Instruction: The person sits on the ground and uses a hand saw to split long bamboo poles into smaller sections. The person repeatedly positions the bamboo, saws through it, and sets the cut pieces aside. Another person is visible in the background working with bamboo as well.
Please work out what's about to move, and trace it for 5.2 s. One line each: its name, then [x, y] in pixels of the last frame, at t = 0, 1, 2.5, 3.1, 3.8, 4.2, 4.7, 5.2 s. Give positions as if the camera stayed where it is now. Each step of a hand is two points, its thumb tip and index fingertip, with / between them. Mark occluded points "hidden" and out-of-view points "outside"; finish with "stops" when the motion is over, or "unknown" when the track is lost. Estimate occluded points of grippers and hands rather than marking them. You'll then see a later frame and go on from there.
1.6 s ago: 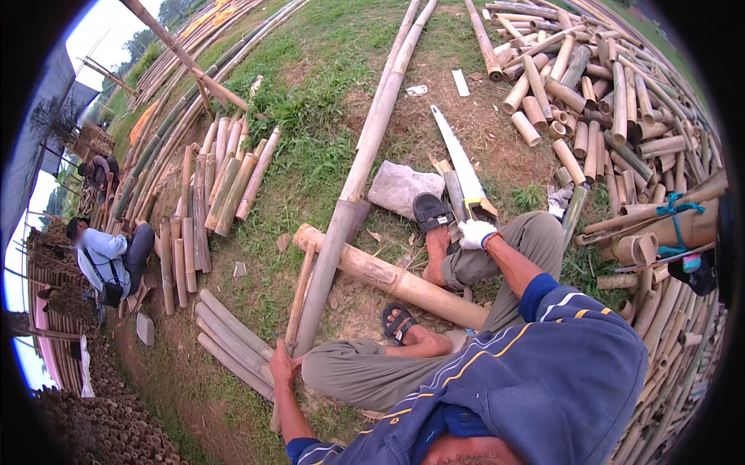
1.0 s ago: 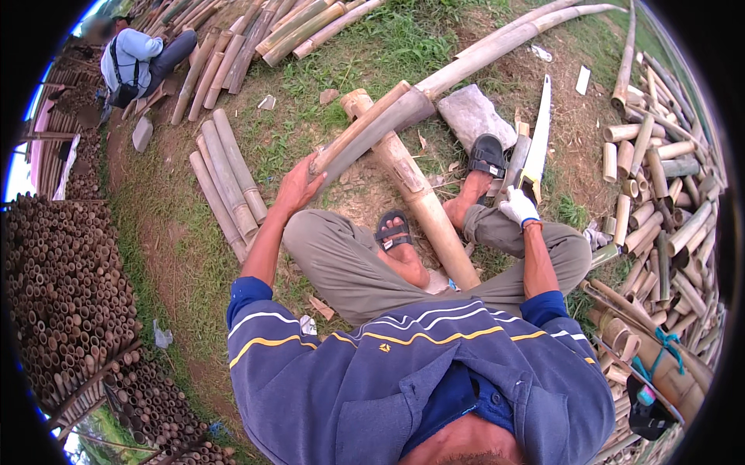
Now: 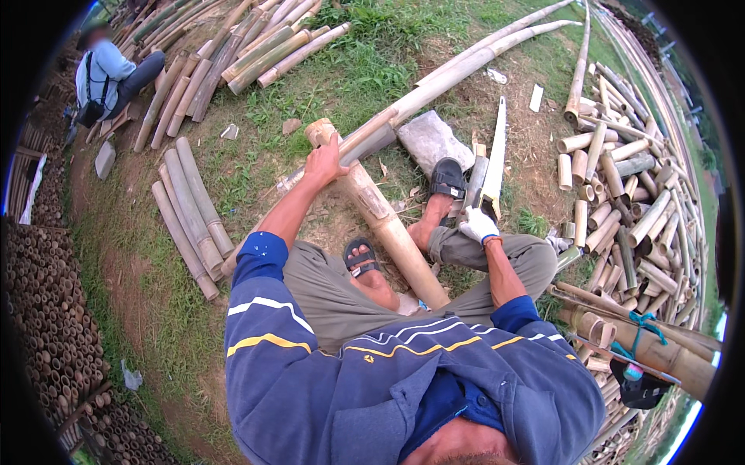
hand saw with black and yellow handle: [495, 163] [496, 155] [344, 182] [319, 153] [323, 159] [344, 182] [312, 146] [321, 158]
long bamboo pole: [419, 98] [419, 98] [398, 109] [392, 113] [395, 109] [398, 112] [402, 109] [399, 120]
thin bamboo measuring stick: [320, 163] [266, 218] [246, 230] [245, 229] [241, 227] [246, 231] [274, 212] [293, 240]
left hand: [347, 171]/[333, 136] [325, 194]/[306, 154] [303, 204]/[291, 176] [302, 202]/[288, 175] [301, 201]/[287, 174] [304, 205]/[290, 179] [302, 198]/[279, 172] [301, 219]/[286, 198]
right hand: [463, 221]/[463, 212] [471, 190]/[479, 185] [387, 241]/[380, 203] [347, 201]/[341, 166] [352, 206]/[347, 173] [379, 230]/[373, 196] [339, 192]/[339, 161] [351, 209]/[348, 178]

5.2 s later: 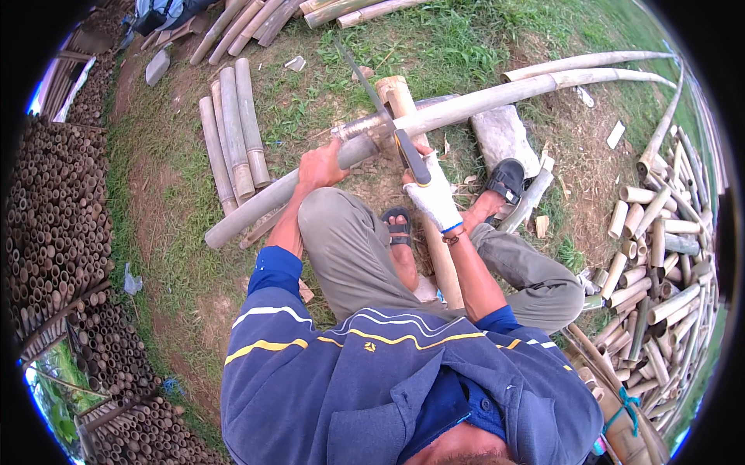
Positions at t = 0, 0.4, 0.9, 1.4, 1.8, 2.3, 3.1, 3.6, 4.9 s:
hand saw with black and yellow handle: [385, 116] [384, 118] [397, 147] [428, 218] [376, 96] [398, 148] [387, 123] [414, 188] [392, 140]
long bamboo pole: [477, 102] [470, 91] [464, 93] [473, 90] [468, 88] [461, 94] [537, 74] [527, 76] [515, 80]
left hand: [345, 171]/[336, 145] [344, 156]/[332, 132] [342, 159]/[329, 135] [337, 158]/[327, 135] [339, 153]/[329, 129] [340, 159]/[327, 136] [334, 153]/[323, 130] [334, 158]/[322, 136] [340, 157]/[327, 133]
right hand: [401, 178]/[408, 145] [394, 168]/[400, 134] [420, 215]/[426, 178] [440, 288]/[453, 251] [395, 159]/[403, 128] [420, 211]/[426, 176] [397, 173]/[408, 145] [418, 254]/[424, 219] [400, 193]/[410, 160]

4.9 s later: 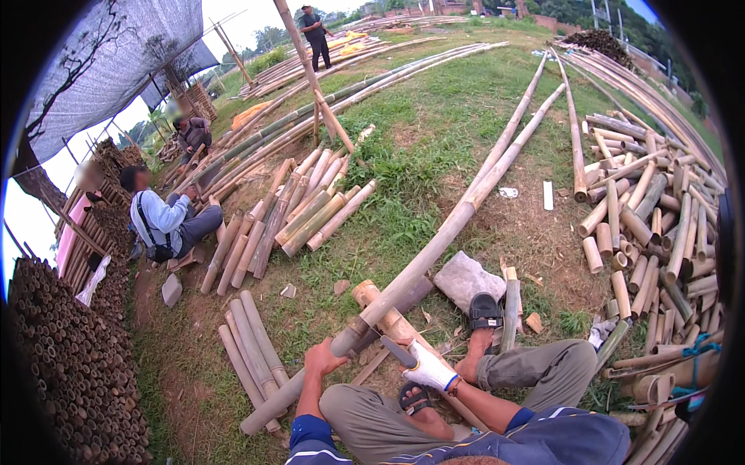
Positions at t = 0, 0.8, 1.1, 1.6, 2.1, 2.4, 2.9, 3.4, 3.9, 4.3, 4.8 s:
hand saw with black and yellow handle: [377, 334] [376, 331] [418, 367] [390, 345] [354, 304] [404, 357] [354, 311] [378, 329] [426, 378] [366, 314] [373, 330]
long bamboo pole: [448, 232] [438, 243] [430, 256] [427, 255] [429, 255] [421, 263] [417, 263] [419, 266] [414, 269] [421, 263] [450, 231]
right hand: [399, 370]/[397, 343] [404, 370]/[399, 343] [455, 415]/[451, 386] [424, 386]/[418, 363] [378, 334]/[372, 313] [447, 401]/[440, 379] [388, 347]/[382, 325] [412, 368]/[407, 345] [460, 414]/[456, 390] [395, 352]/[391, 329] [398, 367]/[396, 344]

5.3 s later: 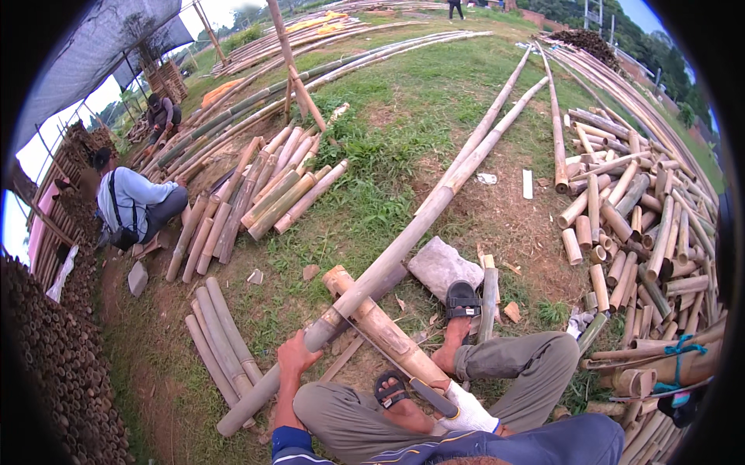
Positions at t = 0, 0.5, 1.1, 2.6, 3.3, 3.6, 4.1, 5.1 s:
hand saw with black and yellow handle: [393, 365] [367, 346] [352, 326] [403, 369] [406, 373] [363, 331] [406, 370] [350, 325]
long bamboo pole: [419, 227] [395, 247] [398, 246] [395, 255] [393, 262] [398, 256] [389, 261] [396, 260]
right hand: [429, 411]/[426, 381] [406, 384]/[401, 360] [391, 367]/[386, 341] [444, 412]/[436, 386] [432, 400]/[423, 375] [395, 363]/[389, 340] [448, 416]/[440, 390] [380, 365]/[377, 338]

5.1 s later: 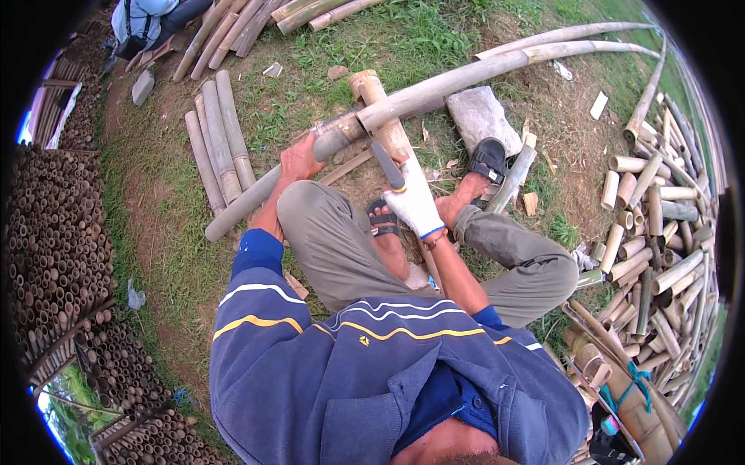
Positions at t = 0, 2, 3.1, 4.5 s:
hand saw with black and yellow handle: [368, 134] [378, 182] [385, 167] [566, 204]
long bamboo pole: [448, 83] [486, 90] [486, 90] [508, 82]
short grey bamboo section: [279, 177] [306, 181] [223, 175] [213, 169]
left hand: [326, 163]/[316, 137] [320, 186]/[303, 174] [249, 194]/[255, 199] [401, 152]/[385, 135]
right hand: [386, 190]/[393, 159] [399, 227]/[397, 199] [417, 226]/[416, 199] [537, 203]/[553, 186]

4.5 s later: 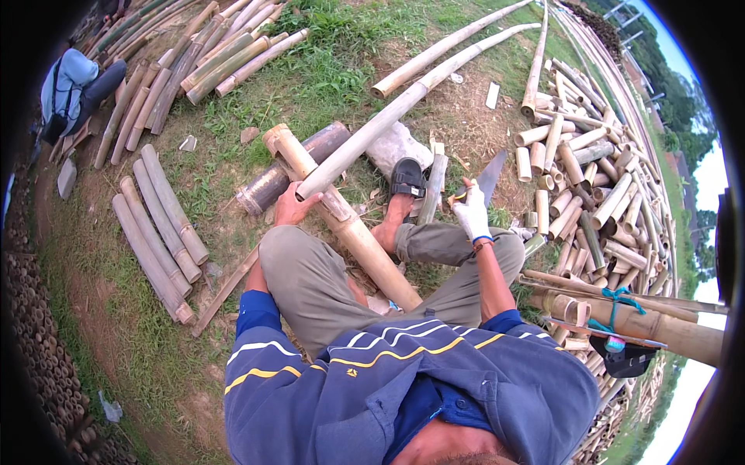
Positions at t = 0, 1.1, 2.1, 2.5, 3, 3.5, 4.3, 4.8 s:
hand saw with black and yellow handle: [483, 188] [463, 195] stops
long bamboo pole: [402, 102] [350, 134] [348, 146] stops
thin bamboo measuring stick: [239, 276] [239, 276] [239, 276] [242, 287] [254, 323] [241, 304] [265, 217] [233, 217]
left hand: [321, 196]/[302, 186] [186, 290]/[195, 286] [238, 298]/[229, 297] [262, 269]/[254, 262] [261, 319]/[253, 321] [262, 283]/[243, 273] [292, 201]/[283, 190] [252, 204]/[246, 194]
right hand: [457, 199]/[466, 178] [411, 221]/[421, 206] [416, 223]/[424, 211] stops

